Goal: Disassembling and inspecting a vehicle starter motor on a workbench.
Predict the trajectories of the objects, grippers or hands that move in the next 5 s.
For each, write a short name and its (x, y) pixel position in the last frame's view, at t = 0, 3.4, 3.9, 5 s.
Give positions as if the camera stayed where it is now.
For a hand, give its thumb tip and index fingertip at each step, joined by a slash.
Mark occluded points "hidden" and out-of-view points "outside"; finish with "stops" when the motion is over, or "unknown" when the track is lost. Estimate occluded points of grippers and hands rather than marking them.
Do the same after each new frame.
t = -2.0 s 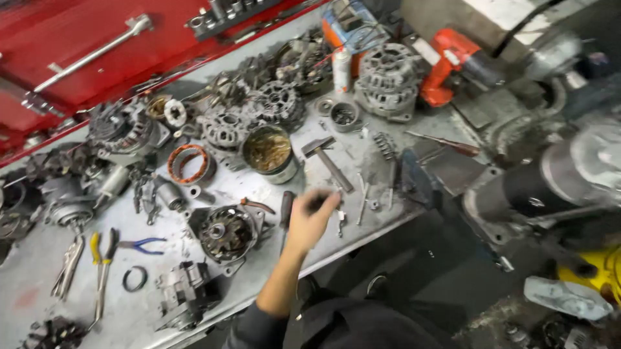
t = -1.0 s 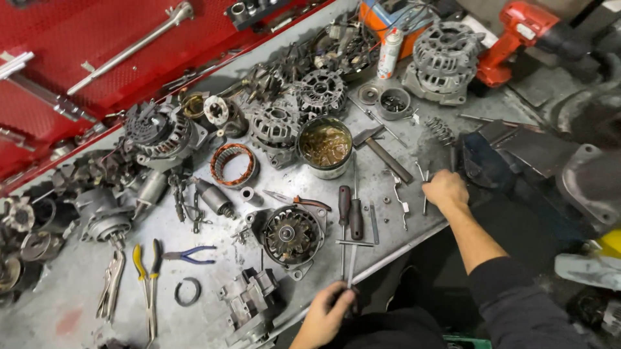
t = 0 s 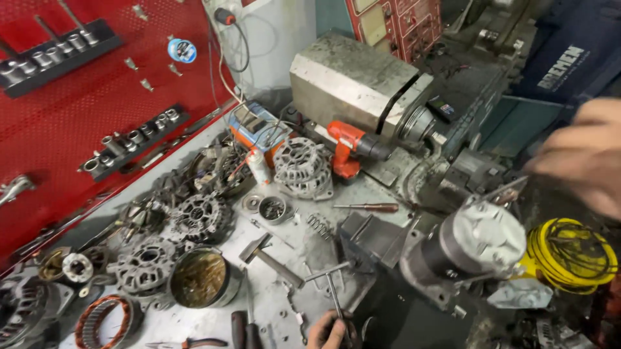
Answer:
T-handle socket wrench: (333, 289) (379, 115) (490, 72) (547, 75)
long thin through bolt: (506, 188) (460, 207) hidden hidden
left hand: (342, 323)/(349, 317) (375, 132)/(376, 138) (456, 104)/(458, 116) (508, 148)/(511, 134)
right hand: (562, 177)/(518, 163) (499, 208)/(507, 206) (491, 47)/(467, 38) outside/(533, 44)

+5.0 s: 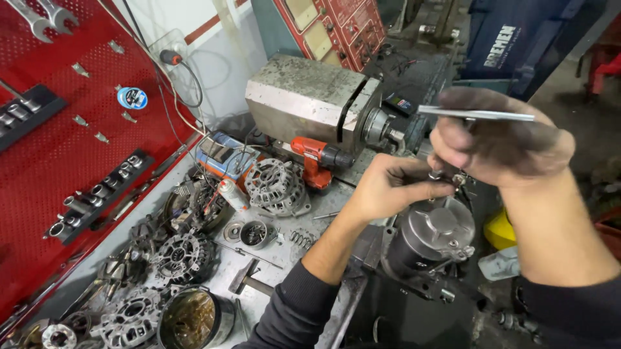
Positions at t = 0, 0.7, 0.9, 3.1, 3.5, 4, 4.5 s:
T-handle socket wrench: (466, 126) (502, 107) (517, 117) (519, 63) (529, 61) (542, 58) (498, 66)
left hand: (444, 191)/(447, 175) (499, 170)/(492, 156) (526, 172)/(508, 153) (505, 9)/(499, 26) (555, 28)/outside (545, 6)/(526, 12) (515, 3)/(501, 49)
right hand: (534, 116)/(444, 103) (534, 98)/(542, 65) (531, 81)/(536, 56) unknown

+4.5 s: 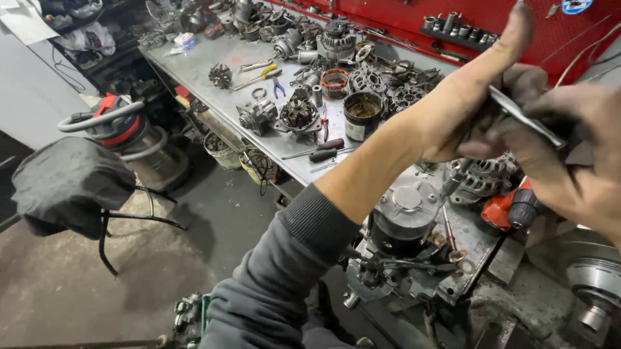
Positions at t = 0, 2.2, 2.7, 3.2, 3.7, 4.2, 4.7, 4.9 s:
T-handle socket wrench: (497, 121) (509, 218) (509, 193) (510, 158) (573, 192) (545, 173) (512, 151) (497, 142)
left hand: (505, 22)/(521, 115) (446, 95)/(480, 82) (577, 239)/(616, 171) (575, 54)/(515, 121) outside (522, 89)/(563, 46) (563, 164)/(524, 172) (569, 100)/(516, 138)
right hand: (507, 140)/(526, 111) (545, 207)/(578, 198) unknown

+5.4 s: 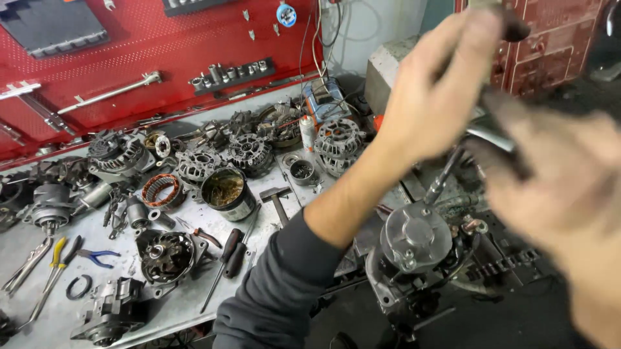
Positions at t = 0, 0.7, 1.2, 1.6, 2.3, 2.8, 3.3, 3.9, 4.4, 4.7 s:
T-handle socket wrench: (461, 150) (445, 167) (494, 198) (460, 165) (463, 147) (449, 167) (516, 167) (482, 143) (480, 170) (481, 149)
left hand: (472, 27)/(511, 44) (447, 173)/(436, 87) (533, 199)/(484, 168) (472, 104)/(447, 157) (469, 69)/(483, 110) (449, 199)/(444, 162) (540, 189)/(503, 145) (489, 168)/(527, 132) (540, 52)/(537, 57) (486, 99)/(512, 118)
right hand: (471, 141)/(479, 109) (450, 154)/(455, 129) (574, 164)/(579, 134) (512, 128)/(513, 100) (463, 182)/(488, 140) (455, 160)/(502, 149) unknown

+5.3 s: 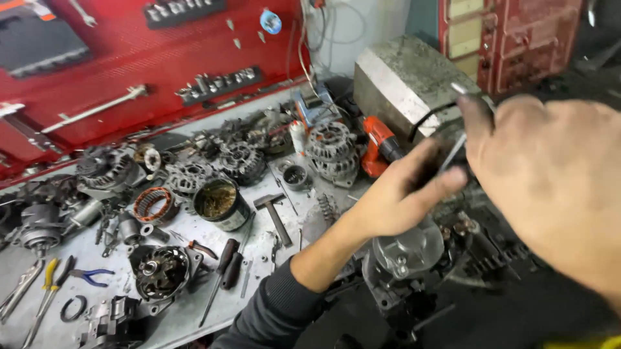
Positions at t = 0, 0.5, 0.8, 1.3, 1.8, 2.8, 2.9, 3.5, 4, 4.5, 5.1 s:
T-handle socket wrench: (454, 152) (433, 185) (441, 186) (455, 187) (429, 175) (384, 155) (387, 162) hidden hidden hidden hidden
left hand: (446, 175)/(461, 163) (421, 181)/(431, 211) (424, 180)/(434, 194) (407, 164)/(422, 187) (428, 139)/(432, 110) (417, 44)/(456, 79) (410, 57)/(451, 81) (373, 144)/(390, 147) (398, 212)/(388, 130) (457, 255)/(452, 155) (361, 100)/(370, 91)
right hand: (491, 152)/(487, 106) (416, 201)/(429, 167) (424, 170)/(434, 136) (496, 165)/(474, 186) (442, 128)/(457, 112) (399, 156)/(410, 140) (405, 167)/(399, 146) (398, 160)/(426, 162) unknown

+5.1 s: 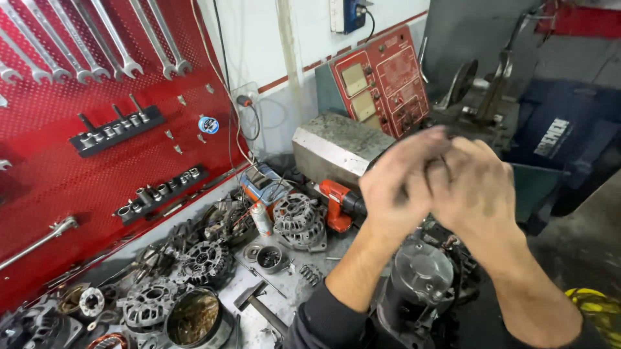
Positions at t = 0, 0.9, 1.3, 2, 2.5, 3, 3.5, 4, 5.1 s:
T-handle socket wrench: hidden (428, 207) (430, 206) (433, 203) (434, 209) (434, 214) (445, 199) (440, 191) hidden
left hand: (417, 149)/(432, 139) (421, 200)/(426, 225) (421, 215)/(438, 208) (412, 230)/(437, 241) (421, 232)/(438, 230) (422, 227)/(441, 231) (436, 237)/(439, 228) (437, 244)/(419, 242) (493, 231)/(448, 125)
right hand: (425, 172)/(438, 167) (455, 208)/(419, 216) (427, 172)/(423, 170) (490, 192)/(447, 219) (424, 201)/(401, 169) (416, 200)/(453, 198) (434, 189)/(460, 172) (466, 194)/(418, 188) unknown

